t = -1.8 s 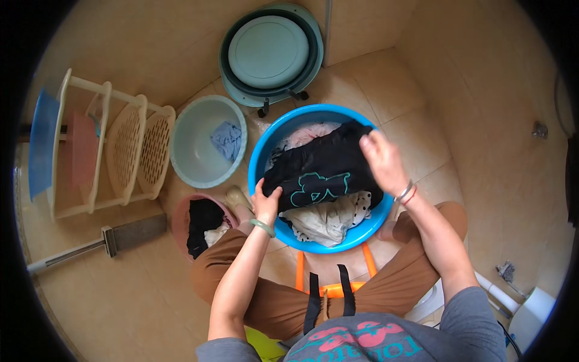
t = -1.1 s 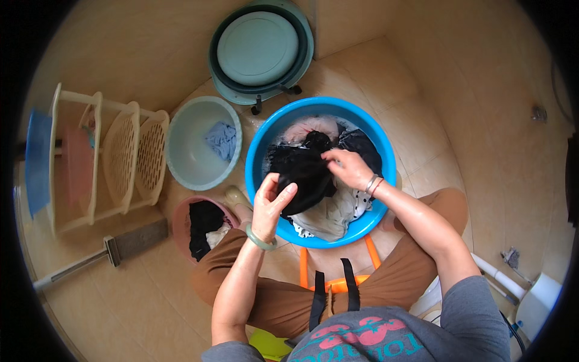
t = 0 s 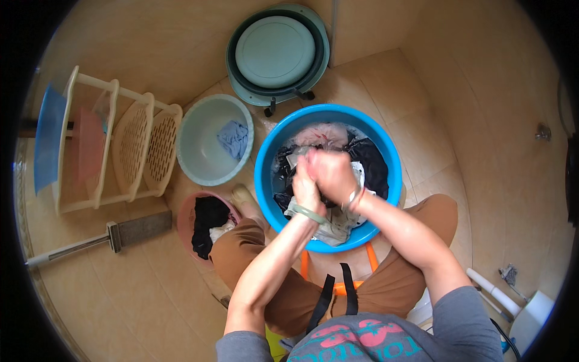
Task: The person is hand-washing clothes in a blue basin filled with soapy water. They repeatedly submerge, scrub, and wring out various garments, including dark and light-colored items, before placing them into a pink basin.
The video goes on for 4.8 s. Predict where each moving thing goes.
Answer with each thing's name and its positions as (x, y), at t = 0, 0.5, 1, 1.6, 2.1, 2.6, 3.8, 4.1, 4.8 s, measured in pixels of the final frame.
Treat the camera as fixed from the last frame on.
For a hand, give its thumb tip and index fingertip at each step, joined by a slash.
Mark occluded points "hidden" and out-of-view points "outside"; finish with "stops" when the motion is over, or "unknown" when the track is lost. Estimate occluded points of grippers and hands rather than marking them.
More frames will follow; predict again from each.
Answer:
black garment with teal print: (291, 167) (330, 181) (333, 183) (333, 181) (333, 177) (326, 162) (311, 165) (288, 175) (307, 158)
left hand: (302, 154)/(315, 163) (313, 160)/(318, 159) (316, 158)/(323, 161) (314, 159)/(324, 170) (308, 151)/(320, 165) (334, 147)/(332, 132) (323, 168)/(322, 154) (321, 167)/(320, 161) (329, 163)/(324, 159)
right hand: (307, 166)/(312, 170) (320, 152)/(325, 157) (329, 146)/(334, 155) (325, 144)/(330, 151) (334, 135)/(337, 147) (343, 144)/(327, 140) (326, 168)/(332, 157) (332, 166)/(330, 165) (317, 204)/(311, 190)

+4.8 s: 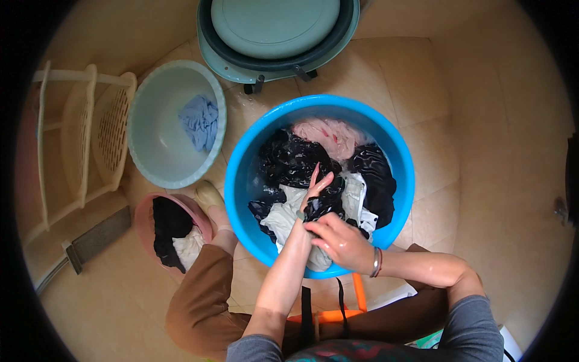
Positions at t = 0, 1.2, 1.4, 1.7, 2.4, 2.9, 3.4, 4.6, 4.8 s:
black garment with teal print: (303, 167) (295, 166) (304, 167) (303, 170) (305, 168) (304, 168) (309, 168) (316, 174) (320, 172)
left hand: (330, 173)/(320, 161) (318, 180)/(328, 179) (318, 180)/(328, 176) (318, 178)/(330, 177) (316, 180)/(327, 178) (319, 187)/(327, 184) (322, 183)/(329, 181) (314, 180)/(323, 176) (333, 188)/(344, 177)
right hand: (315, 244)/(309, 226) (322, 167)/(326, 163) (320, 207)/(325, 203) (321, 169)/(325, 170) (326, 166)/(328, 166) (319, 183)/(324, 185) (316, 211)/(322, 212) (339, 176)/(346, 178) (351, 185)/(347, 163)

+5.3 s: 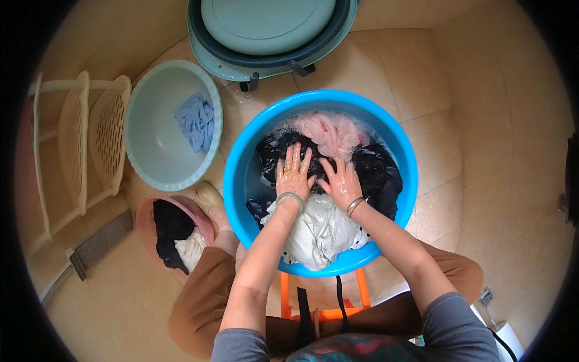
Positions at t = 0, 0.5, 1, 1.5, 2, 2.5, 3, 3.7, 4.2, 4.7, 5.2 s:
black garment with teal print: (312, 163) (325, 169) (327, 193) (318, 211) (319, 172) (323, 176) (331, 195) (321, 164) (323, 173) (327, 190) (315, 203)
left hand: (314, 176)/(309, 148) (317, 165)/(307, 152) (297, 164)/(318, 152) (305, 180)/(316, 176) (314, 171)/(308, 157) (316, 159)/(309, 149) (311, 167)/(314, 157) (309, 162)/(292, 147) (301, 151)/(296, 141) (307, 163)/(320, 163) (297, 169)/(306, 178)
right hand: (323, 182)/(325, 159) (332, 152)/(331, 148) (299, 251)/(284, 237) (318, 182)/(318, 186) (334, 179)/(325, 162) (329, 166)/(326, 153) (294, 241)/(286, 219) (337, 154)/(344, 142) (332, 160)/(334, 153) (296, 245)/(293, 236) (314, 180)/(317, 181)

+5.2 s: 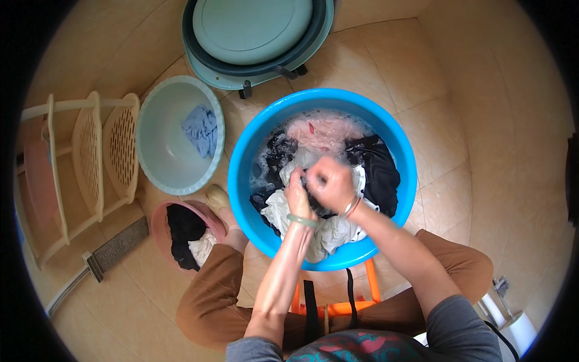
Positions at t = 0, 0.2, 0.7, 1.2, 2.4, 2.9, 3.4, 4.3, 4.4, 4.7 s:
black garment with teal print: (314, 197) (331, 179) (326, 172) (318, 188) (325, 159) (327, 157) (331, 199) (370, 255) (372, 254) (368, 230)
left hand: (296, 167)/(305, 174) (300, 162)/(306, 161) (310, 155)/(300, 150) (302, 159)/(315, 155) (322, 177)/(313, 145) (320, 166)/(306, 149) (298, 183)/(348, 168) (375, 242)/(388, 236) (381, 244)/(388, 236) (386, 236)/(367, 219)
right hand: (310, 174)/(314, 175) (338, 145)/(342, 145) (333, 154)/(337, 145) (291, 249)/(292, 238) (339, 156)/(334, 147) (339, 159)/(338, 143) (349, 249)/(346, 238) (358, 190)/(359, 178) (358, 193)/(356, 180) (350, 195)/(348, 179)

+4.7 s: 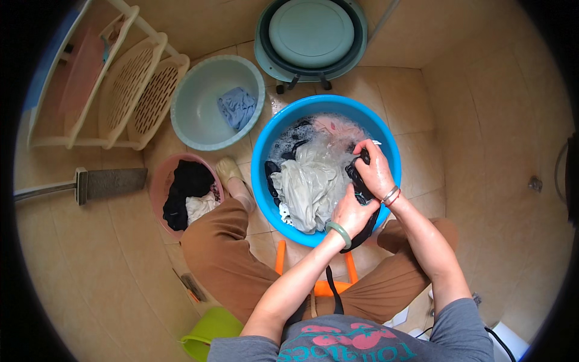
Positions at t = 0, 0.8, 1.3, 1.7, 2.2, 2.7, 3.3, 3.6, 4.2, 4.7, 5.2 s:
black garment with teal print: (364, 192) (381, 212) (364, 212) (363, 206) (369, 207) (361, 207) (356, 207) (338, 167) (341, 161) (357, 159) (400, 241)
left hand: (377, 197)/(362, 189) (374, 174)/(409, 176) (387, 201)/(379, 196) (380, 192)/(378, 196) (372, 174)/(406, 195) (378, 187)/(374, 183) (360, 178)/(359, 177) (340, 158)/(357, 166) (335, 161)/(349, 159) (368, 185)/(350, 150) (378, 239)/(390, 227)
right hand: (354, 161)/(354, 150) (417, 149)/(400, 138) (369, 139)/(356, 145) (374, 127)/(355, 140) (437, 144)/(412, 130) (362, 134)/(356, 150) (346, 148)/(342, 142) (349, 261)/(326, 233) (351, 189)/(363, 180) (366, 159)/(352, 150) (339, 184)/(323, 186)

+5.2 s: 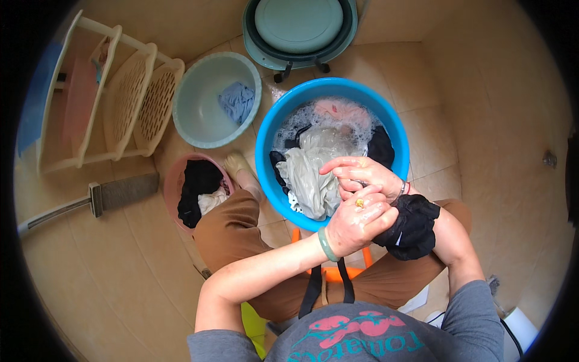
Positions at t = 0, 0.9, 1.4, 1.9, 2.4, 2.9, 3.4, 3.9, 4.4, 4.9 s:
black garment with teal print: (407, 226) (353, 126) (333, 137) (353, 144) (245, 133) (167, 199) (193, 200) stops
off-white garment: (312, 176) (312, 176) (312, 176) (312, 176) (312, 176) (312, 176) (312, 176) (312, 176) (312, 169) (326, 151)
left hand: (382, 225)/(393, 213) (361, 147)/(337, 127) (291, 134)/(295, 138) (296, 132)/(294, 131) (228, 94)/(257, 84) (165, 189)/(176, 179) (174, 196)/(184, 195) (185, 150)/(179, 149) (294, 158)/(290, 158) (293, 184)/(289, 154)
right hand: (336, 170)/(322, 173) (360, 135)/(344, 137) (359, 140)/(369, 128) (357, 111)/(362, 111) (281, 118)/(280, 99) (175, 179)/(174, 163) (194, 201)/(196, 192) (285, 182)/(273, 159) (349, 158)/(340, 154) (372, 148)/(364, 141)

